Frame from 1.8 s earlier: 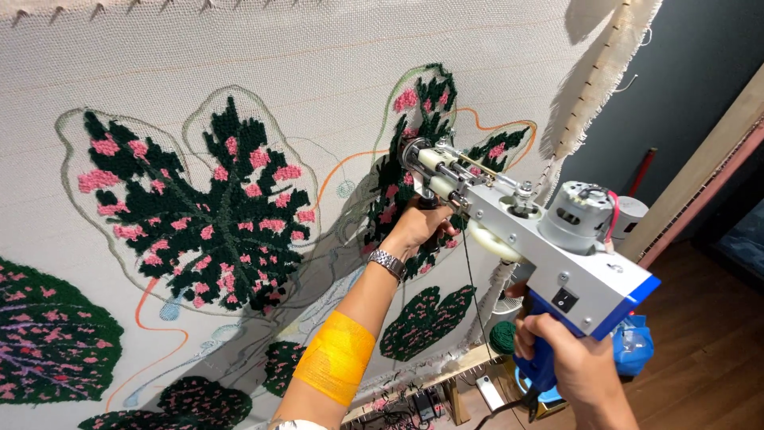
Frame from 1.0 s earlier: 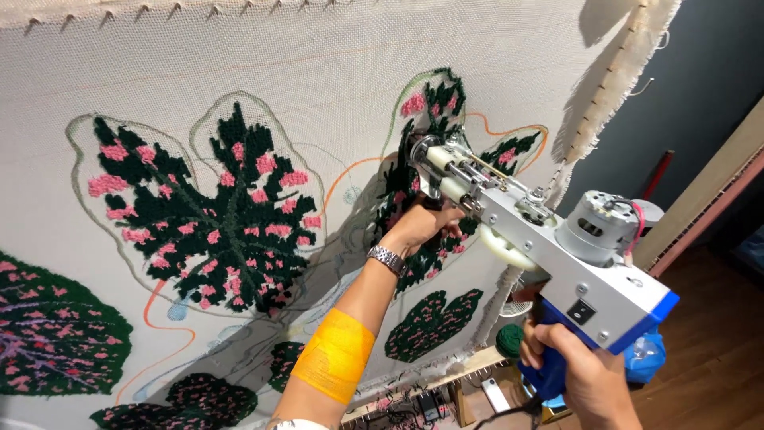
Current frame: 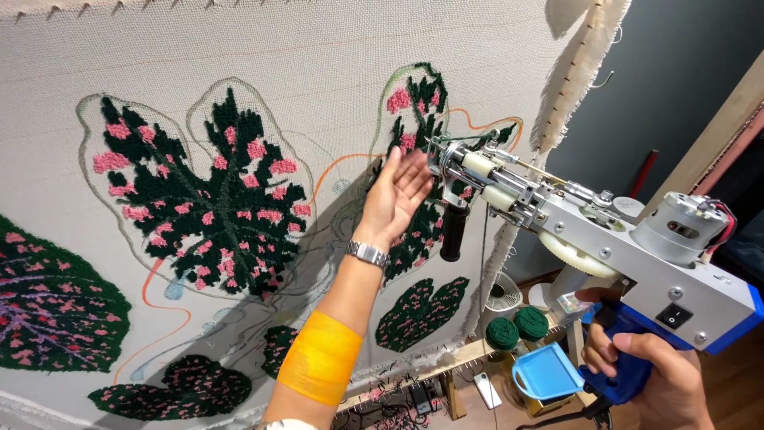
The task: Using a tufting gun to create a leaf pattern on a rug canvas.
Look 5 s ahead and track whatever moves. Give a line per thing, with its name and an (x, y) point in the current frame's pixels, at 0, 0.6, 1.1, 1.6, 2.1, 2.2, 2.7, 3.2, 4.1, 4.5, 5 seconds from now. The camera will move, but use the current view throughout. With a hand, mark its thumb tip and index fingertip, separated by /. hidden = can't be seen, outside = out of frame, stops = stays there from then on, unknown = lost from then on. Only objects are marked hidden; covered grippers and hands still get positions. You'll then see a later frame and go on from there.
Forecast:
silver and blue tufting gun: (618, 257) (594, 252) (577, 244) (521, 245) (505, 240) (507, 240) (546, 243) (611, 254) (620, 253) (596, 260) (585, 282)
left hand: (401, 156)/(420, 156) (435, 223)/(452, 198) (471, 220)/(464, 212) (448, 205)/(445, 207) (433, 202)/(425, 200) (431, 202)/(428, 202) (460, 206)/(459, 207) (495, 217)/(483, 226) (435, 211)/(440, 224) (482, 242)/(474, 222) (477, 251)/(472, 244)
right hand: (623, 335)/(593, 311) (601, 333)/(571, 304) (583, 322)/(561, 299) (507, 311)/(491, 292) (481, 305)/(471, 290) (483, 304)/(472, 287) (538, 319)/(511, 289) (614, 339)/(594, 319) (626, 337)/(611, 322) (610, 344)/(585, 314) (600, 359)/(583, 339)

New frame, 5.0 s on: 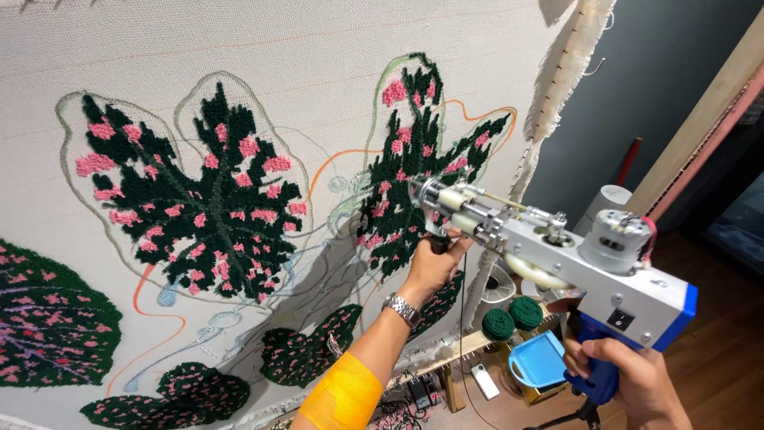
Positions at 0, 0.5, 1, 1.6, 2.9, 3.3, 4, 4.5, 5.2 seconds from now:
silver and blue tufting gun: (575, 269) (594, 240) (597, 213) (596, 217) (604, 217) (556, 211) (528, 209) (568, 214) (618, 222)
left hand: (469, 242)/(464, 236) (474, 212)/(471, 214) (475, 192)/(473, 193) (473, 195)/(469, 195) (477, 198)/(476, 194) (458, 183)/(453, 194) (445, 165)/(436, 188) (466, 180)/(470, 183) (491, 206)/(496, 210)
right hand: (593, 344)/(575, 325) (607, 321)/(585, 303) (608, 304)/(570, 269) (604, 303)/(566, 269) (615, 305)/(575, 272) (554, 292)/(531, 257) (519, 281)/(509, 263) (570, 293)/(544, 255) (627, 314)/(593, 272)

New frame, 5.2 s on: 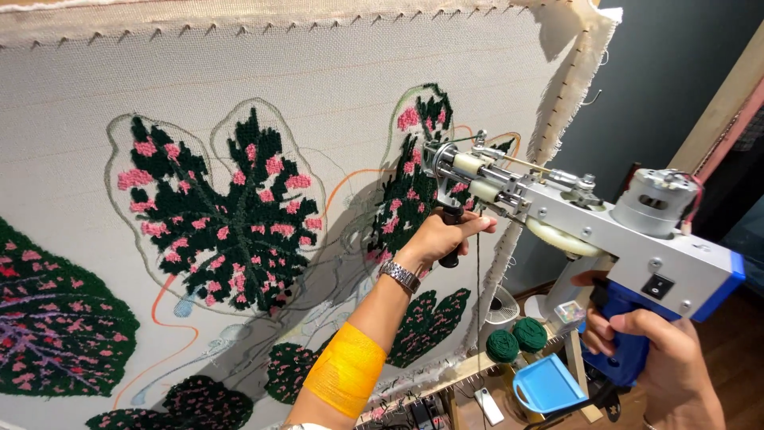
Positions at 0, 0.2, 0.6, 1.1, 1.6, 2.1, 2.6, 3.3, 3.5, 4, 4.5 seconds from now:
silver and blue tufting gun: (605, 236) (596, 236) (591, 230) (553, 228) (535, 224) (547, 218) (617, 248) (370, 317) (348, 339) (365, 333) (375, 338)
left hand: (487, 222)/(492, 226) (483, 224)/(488, 225) (477, 219)/(485, 219) (460, 205)/(458, 212) (454, 192)/(461, 205) (456, 186)/(463, 195) (490, 219)/(490, 230) (305, 323)/(312, 339) (279, 343)/(287, 347) (304, 343)/(303, 352) (301, 350)/(301, 349)
right hand: (618, 322)/(585, 284) (614, 320)/(579, 284) (608, 314)/(573, 280) (560, 302)/(537, 275) (532, 295)/(520, 268) (544, 292)/(524, 269) (631, 331)/(588, 291) (434, 184)/(427, 193) (410, 168)/(417, 180) (406, 183)/(410, 180) (415, 184)/(417, 185)

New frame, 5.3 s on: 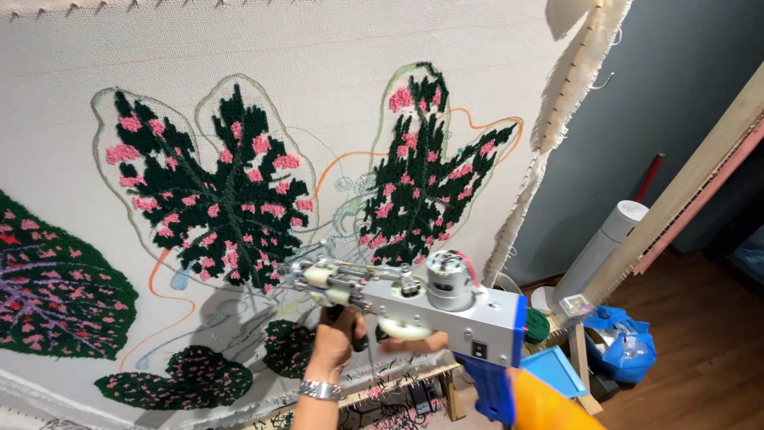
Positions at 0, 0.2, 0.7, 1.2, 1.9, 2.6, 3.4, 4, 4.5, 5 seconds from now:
silver and blue tufting gun: (430, 314) (438, 309) (224, 308) (234, 336) (351, 282) (574, 257) (633, 230) (597, 214) (551, 224) (561, 210)
left hand: (354, 305)/(355, 314) (365, 300)/(363, 310) (169, 350)/(168, 352) (194, 376)/(196, 382) (273, 325)/(278, 321) (446, 263)/(455, 256) (507, 205)/(506, 200) (486, 186)/(485, 183) (464, 180)/(460, 183) (466, 166)/(474, 181)
right hand: (376, 342)/(375, 314) (402, 368)/(411, 372) (583, 362)/(588, 373) (525, 70)/(468, 57) (487, 335)/(448, 305) (604, 312)/(569, 305) (639, 287)/(611, 279) (597, 266)/(579, 261) (536, 268)/(541, 277) (550, 255)/(540, 265)

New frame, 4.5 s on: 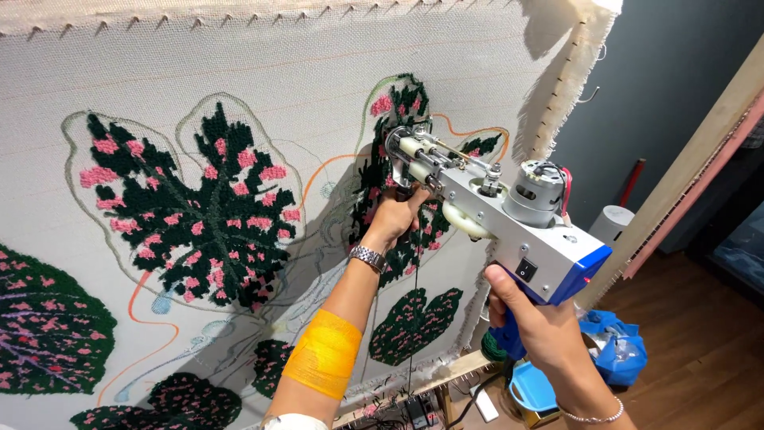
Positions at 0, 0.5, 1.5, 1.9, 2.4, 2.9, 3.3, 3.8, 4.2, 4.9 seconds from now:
silver and blue tufting gun: (507, 229) (516, 216) (602, 228) (601, 241) (576, 228) (562, 219) (502, 225) (508, 219) (522, 210) (605, 225)
left hand: (427, 191)/(425, 195) (428, 178)/(438, 192) (473, 214)/(473, 219) (477, 229)/(461, 236) (460, 231)/(453, 234) (460, 220)/(447, 225) (436, 193)/(433, 193) (424, 191)/(433, 187) (439, 173)/(441, 179) (474, 192)/(476, 196)
right hand: (491, 273)/(497, 281) (502, 259)/(495, 270) (612, 284)/(573, 272) (610, 296)/(575, 282) (584, 282)/(556, 275) (570, 270)/(543, 265) (491, 272)/(491, 266) (495, 264)/(492, 271) (510, 254)/(503, 262) (613, 282)/(573, 266)

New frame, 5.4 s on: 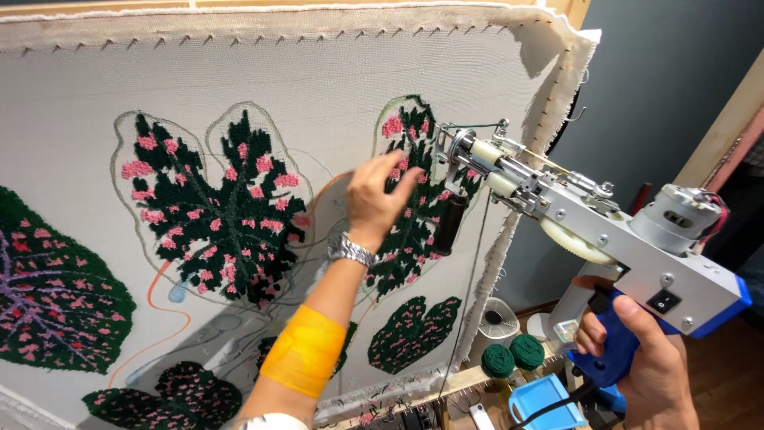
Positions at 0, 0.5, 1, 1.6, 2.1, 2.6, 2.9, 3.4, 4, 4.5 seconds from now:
silver and blue tufting gun: (615, 245) (598, 246) (575, 244) (565, 238) (553, 233) (516, 226) (522, 222) (541, 220) (603, 243) (570, 241)
left hand: (420, 172)/(401, 154) (398, 152)/(394, 149) (448, 220)/(433, 205) (466, 221)/(467, 222) (464, 219)/(461, 221) (446, 203)/(444, 209) (451, 197)/(437, 222) (459, 198)/(456, 193) (489, 227)/(481, 236) (474, 232)/(469, 240)
right hand: (624, 299)/(579, 280) (607, 301)/(570, 284) (584, 293)/(558, 285) (572, 285)/(545, 279) (554, 279)/(535, 276) (505, 268)/(500, 273) (510, 261)/(502, 271) (532, 262)/(521, 264) (609, 297)/(577, 285) (577, 290)/(553, 284)

